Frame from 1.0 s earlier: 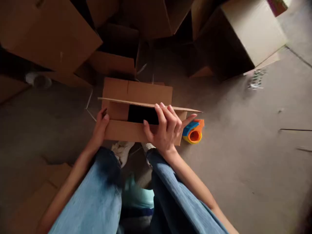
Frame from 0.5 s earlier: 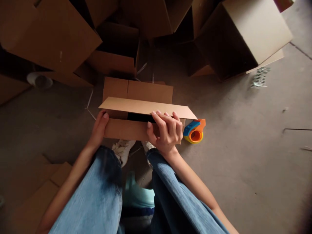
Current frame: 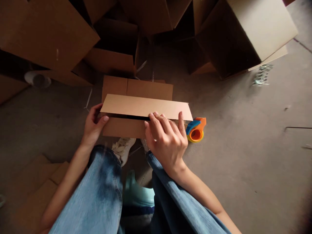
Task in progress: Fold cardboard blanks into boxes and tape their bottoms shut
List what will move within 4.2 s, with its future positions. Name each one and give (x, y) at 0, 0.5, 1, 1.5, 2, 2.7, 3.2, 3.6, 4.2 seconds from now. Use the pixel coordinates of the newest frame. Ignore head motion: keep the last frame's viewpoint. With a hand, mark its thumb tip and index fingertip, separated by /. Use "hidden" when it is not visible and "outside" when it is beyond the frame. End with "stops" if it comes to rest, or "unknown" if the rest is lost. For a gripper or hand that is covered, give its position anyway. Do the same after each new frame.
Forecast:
left hand: (108, 116)/(104, 106) (108, 117)/(102, 103) (110, 114)/(110, 108) (109, 113)/(110, 109) (113, 113)/(109, 109) (113, 112)/(109, 108) (112, 112)/(109, 107) (112, 112)/(109, 107) (113, 109)/(107, 105)
right hand: (148, 123)/(148, 114) (149, 121)/(148, 118) (156, 121)/(149, 120) (157, 121)/(149, 121) (155, 120)/(148, 119) (155, 121)/(148, 120) (181, 119)/(182, 104) (175, 122)/(180, 103) (177, 117)/(181, 100)

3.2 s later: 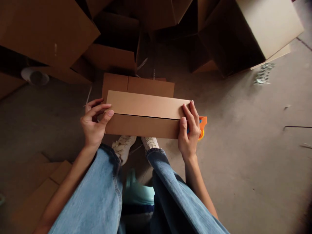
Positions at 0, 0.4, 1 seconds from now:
right hand: (183, 118)/(185, 103) (177, 121)/(183, 102) (179, 116)/(184, 99)

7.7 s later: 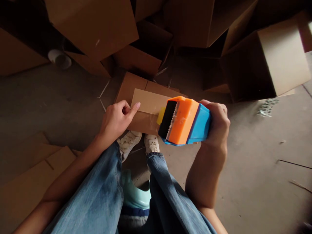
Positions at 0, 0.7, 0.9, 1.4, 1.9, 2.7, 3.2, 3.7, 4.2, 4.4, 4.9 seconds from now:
small brown cardboard box: (154, 114) (157, 116) (156, 116) (142, 113) (160, 106) stops
orange and blue tape dispenser: hidden (196, 128) (188, 125) (172, 122) (172, 130) (167, 134) (161, 127) (151, 123) (183, 122) (182, 120) (173, 117)
left hand: (139, 105)/(127, 116) (137, 109)/(131, 114) (137, 110)/(133, 113) (128, 113)/(127, 115) (131, 106)/(145, 121) (144, 122)/(138, 124) (140, 119)/(132, 119) (131, 111)/(122, 114) (87, 100)/(77, 102) (96, 102)/(89, 104) (106, 105)/(94, 101)

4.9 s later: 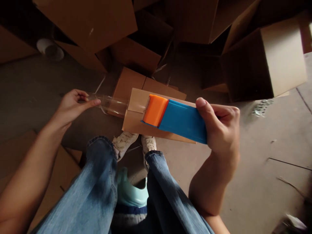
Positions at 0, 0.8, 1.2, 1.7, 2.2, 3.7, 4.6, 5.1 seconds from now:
small brown cardboard box: (140, 112) (140, 112) (154, 131) (157, 132) (165, 135) (192, 122) (195, 121) (183, 122)
orange and blue tape dispenser: (172, 116) (168, 116) (168, 117) (167, 117) (168, 118) (290, 144) (199, 127) (189, 130)
right hand: (196, 99)/(219, 125) (187, 97)/(201, 129) (187, 99)/(206, 127) (187, 99)/(207, 127) (186, 97)/(207, 126) outside/(303, 146) (201, 120)/(199, 127) (190, 122)/(188, 131)

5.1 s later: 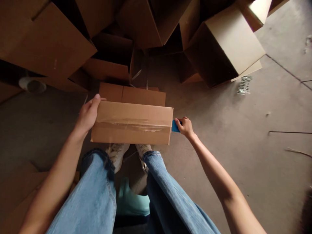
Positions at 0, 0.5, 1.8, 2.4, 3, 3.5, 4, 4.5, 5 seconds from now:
small brown cardboard box: (133, 124) (122, 126) (99, 127) (105, 131) (121, 130) (122, 129) (123, 129) (122, 127) (123, 125)
orange and blue tape dispenser: (176, 125) (170, 124) (159, 129) (167, 135) (170, 139) (174, 144) (174, 144) (175, 139) (178, 138)
left hand: (99, 94)/(105, 103) (93, 105)/(99, 108) (67, 105)/(79, 102) (79, 108)/(88, 107) (101, 111)/(96, 112) (109, 122)/(98, 113) (110, 122)/(98, 112) stops
right hand: (174, 118)/(177, 127) (171, 115)/(171, 124) (166, 118)/(166, 129) (171, 145)/(169, 119) (167, 145)/(166, 129) (162, 147)/(163, 132) (163, 144)/(163, 130) (163, 138)/(163, 126) (163, 135)/(162, 126)

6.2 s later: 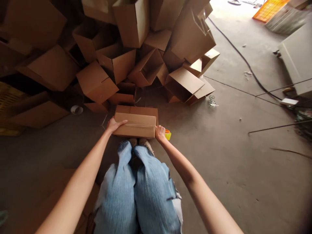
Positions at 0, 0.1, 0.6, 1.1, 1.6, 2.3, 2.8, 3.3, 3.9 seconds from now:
small brown cardboard box: (134, 125) (134, 125) (134, 125) (133, 129) (132, 137) (134, 136) (135, 130) stops
orange and blue tape dispenser: (166, 134) (163, 132) (154, 118) stops
right hand: (152, 132)/(154, 129) (154, 131)/(157, 128) (150, 119)/(150, 118) (145, 127)/(149, 122) (144, 137)/(148, 131) (147, 137)/(150, 128) (147, 130)/(149, 125) (146, 132)/(152, 125) (146, 132)/(156, 123)

